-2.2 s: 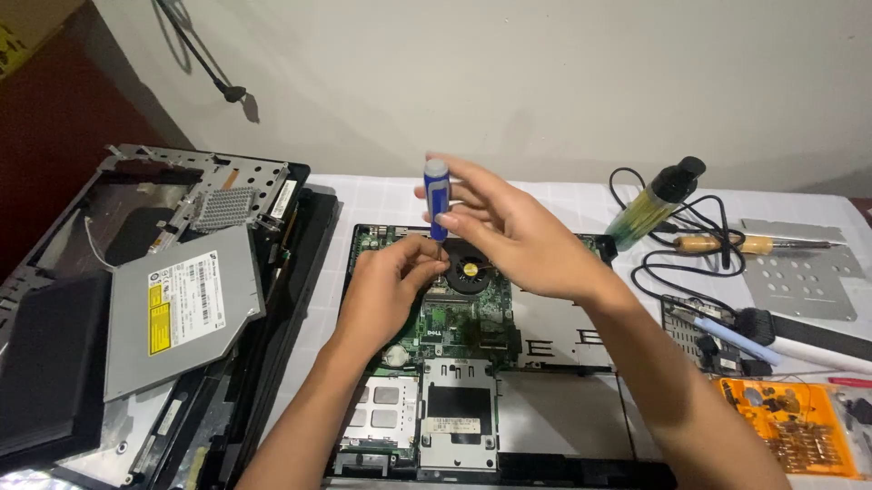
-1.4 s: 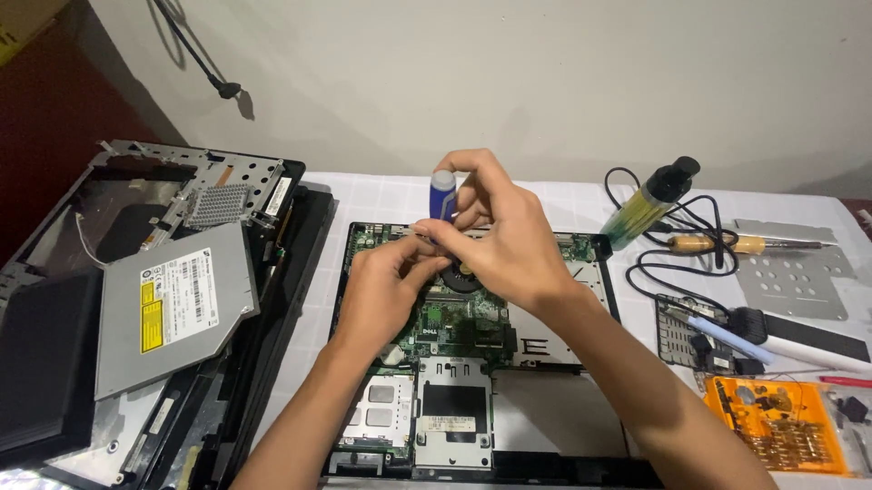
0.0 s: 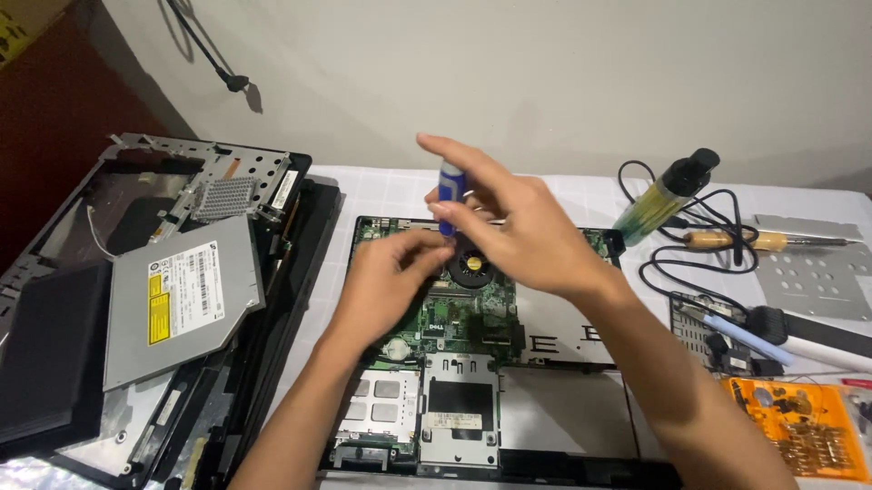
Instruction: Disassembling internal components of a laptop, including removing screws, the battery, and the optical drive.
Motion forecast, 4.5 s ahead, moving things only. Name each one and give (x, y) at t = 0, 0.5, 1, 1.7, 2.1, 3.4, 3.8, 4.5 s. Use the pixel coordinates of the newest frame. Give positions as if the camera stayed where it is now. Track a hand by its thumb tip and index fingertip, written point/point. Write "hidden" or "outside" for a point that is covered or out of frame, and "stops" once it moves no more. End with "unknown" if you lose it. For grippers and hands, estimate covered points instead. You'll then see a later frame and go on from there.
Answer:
blue and grey screwdriver: (450, 201) (466, 184) (530, 186) outside (811, 404) (512, 325) (533, 306) (542, 307)
left hand: (448, 255)/(454, 245) (417, 280)/(408, 236) (416, 277)/(412, 237) (447, 282)/(448, 255) (449, 287)/(450, 259) (390, 322)/(392, 312) (398, 340)/(403, 335) (398, 344)/(403, 328)
right hand: (443, 206)/(420, 140) (458, 176)/(457, 116) (526, 166)/(543, 92) (819, 328)/(806, 323) (773, 401)/(782, 422) (464, 269)/(460, 294) (494, 240)/(477, 261) (512, 240)/(486, 256)

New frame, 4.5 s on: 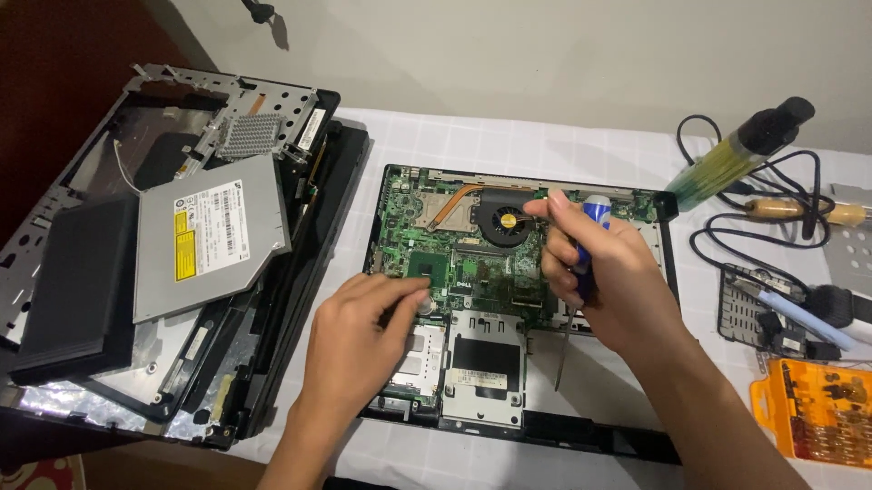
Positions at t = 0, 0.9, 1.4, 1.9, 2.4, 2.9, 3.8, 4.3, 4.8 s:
blue and grey screwdriver: (583, 269) (585, 271) (573, 271) (575, 270) (592, 267) (642, 216) (625, 191) (634, 184) (614, 190)
left hand: (424, 298)/(429, 282) (433, 294)/(440, 277) (420, 291)/(427, 279) (440, 361)/(440, 339) (441, 336)/(443, 274) (394, 286)/(384, 247) (471, 222)/(476, 208) (480, 237)/(482, 223) (515, 298)/(535, 270)
right hand: (557, 193)/(524, 210) (570, 187)/(530, 211) (582, 177)/(566, 227) (578, 183)/(561, 225) (604, 176)/(583, 217) (674, 160)/(648, 146) (615, 189)/(619, 139) (608, 191)/(638, 152) (590, 200)/(618, 160)

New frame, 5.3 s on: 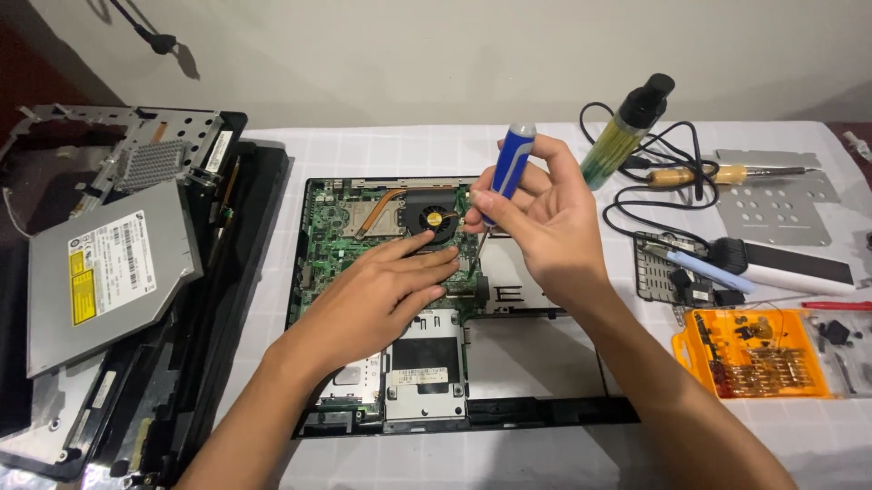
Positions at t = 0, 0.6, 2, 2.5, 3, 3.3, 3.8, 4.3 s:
blue and grey screwdriver: (504, 180) (501, 182) (503, 210) (455, 209) (433, 209) stops
left hand: (440, 292)/(458, 266) (431, 289)/(456, 267) (514, 214)/(505, 166) (438, 201)/(470, 151) (423, 196)/(447, 153) (431, 202)/(457, 162) (435, 197)/(462, 155) (444, 215)/(441, 144)
right hand: (478, 197)/(502, 156) (477, 196)/(500, 157) (455, 242)/(468, 241) (456, 238)/(431, 224) (442, 242)/(434, 206) (438, 237)/(423, 214) (441, 234)/(430, 208) (602, 224)/(585, 205)

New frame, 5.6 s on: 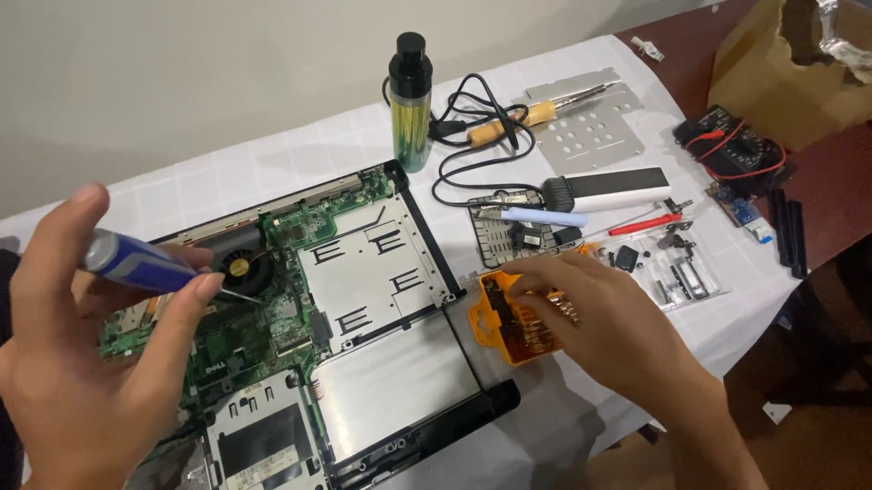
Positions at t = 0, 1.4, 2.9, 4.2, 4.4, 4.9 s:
right hand: (534, 295)/(516, 287) (553, 324)/(486, 288) (520, 300)/(507, 265) (519, 294)/(499, 268) (513, 289)/(500, 263) (510, 289)/(500, 263)

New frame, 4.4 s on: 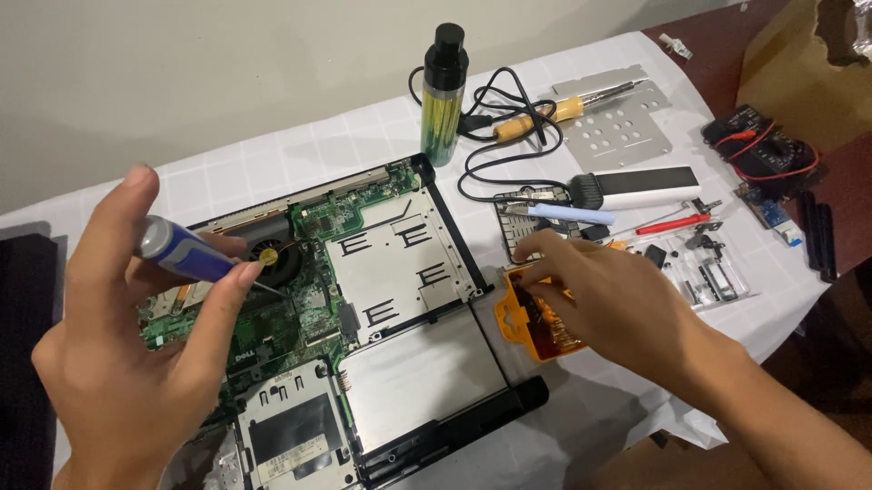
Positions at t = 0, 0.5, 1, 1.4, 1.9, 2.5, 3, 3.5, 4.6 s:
blue and grey screwdriver: (207, 263) (208, 264) (203, 262) (198, 261) (203, 263) (201, 263) (201, 264) (242, 364) (233, 300)
left hand: (241, 261)/(144, 191) (240, 262)/(145, 191) (237, 266)/(143, 184) (236, 258)/(131, 186) (239, 262)/(138, 188) (239, 262)/(137, 188) (235, 267)/(138, 195) (315, 336)/(305, 314) (264, 310)/(249, 256)
right hand: (537, 285)/(525, 258) (534, 285)/(524, 259) (549, 296)/(525, 269) (534, 289)/(527, 275) (524, 282)/(517, 267) (555, 295)/(546, 263) (553, 299)/(543, 265) (417, 314)/(411, 275) (304, 259)/(289, 238)

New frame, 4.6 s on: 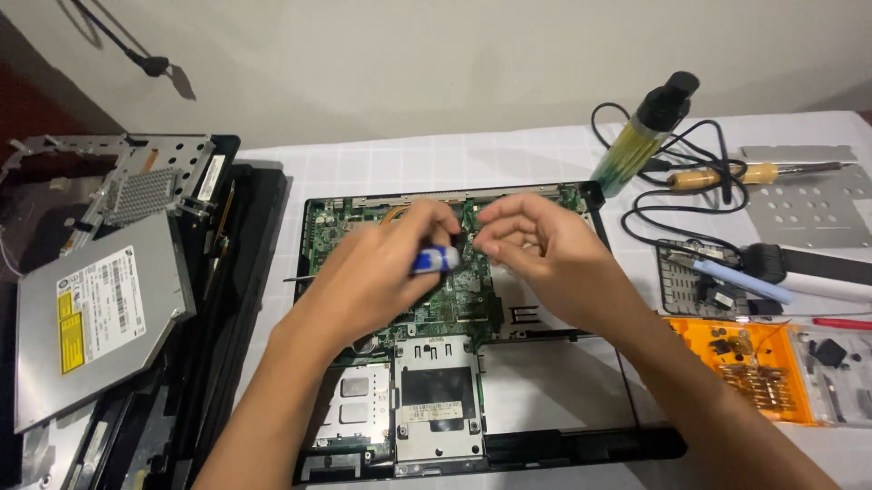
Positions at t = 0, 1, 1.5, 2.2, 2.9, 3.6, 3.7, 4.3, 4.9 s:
blue and grey screwdriver: (422, 261) (448, 282) (441, 268) (542, 190) (546, 193) (547, 197) (550, 197) stops
left hand: (439, 278)/(448, 229) (425, 277)/(446, 261) (452, 275)/(455, 241) (468, 282)/(467, 245) (458, 259)/(458, 240) (454, 264)/(453, 248) (453, 263)/(453, 247) (457, 267)/(459, 248) (455, 257)/(453, 244)
right hand: (491, 245)/(478, 224) (486, 277)/(468, 268) (460, 288)/(460, 266) (596, 157)/(588, 165) (601, 157)/(588, 172) (600, 162)/(584, 176) (606, 162)/(590, 176) (611, 161)/(595, 174) (616, 169)/(621, 143)

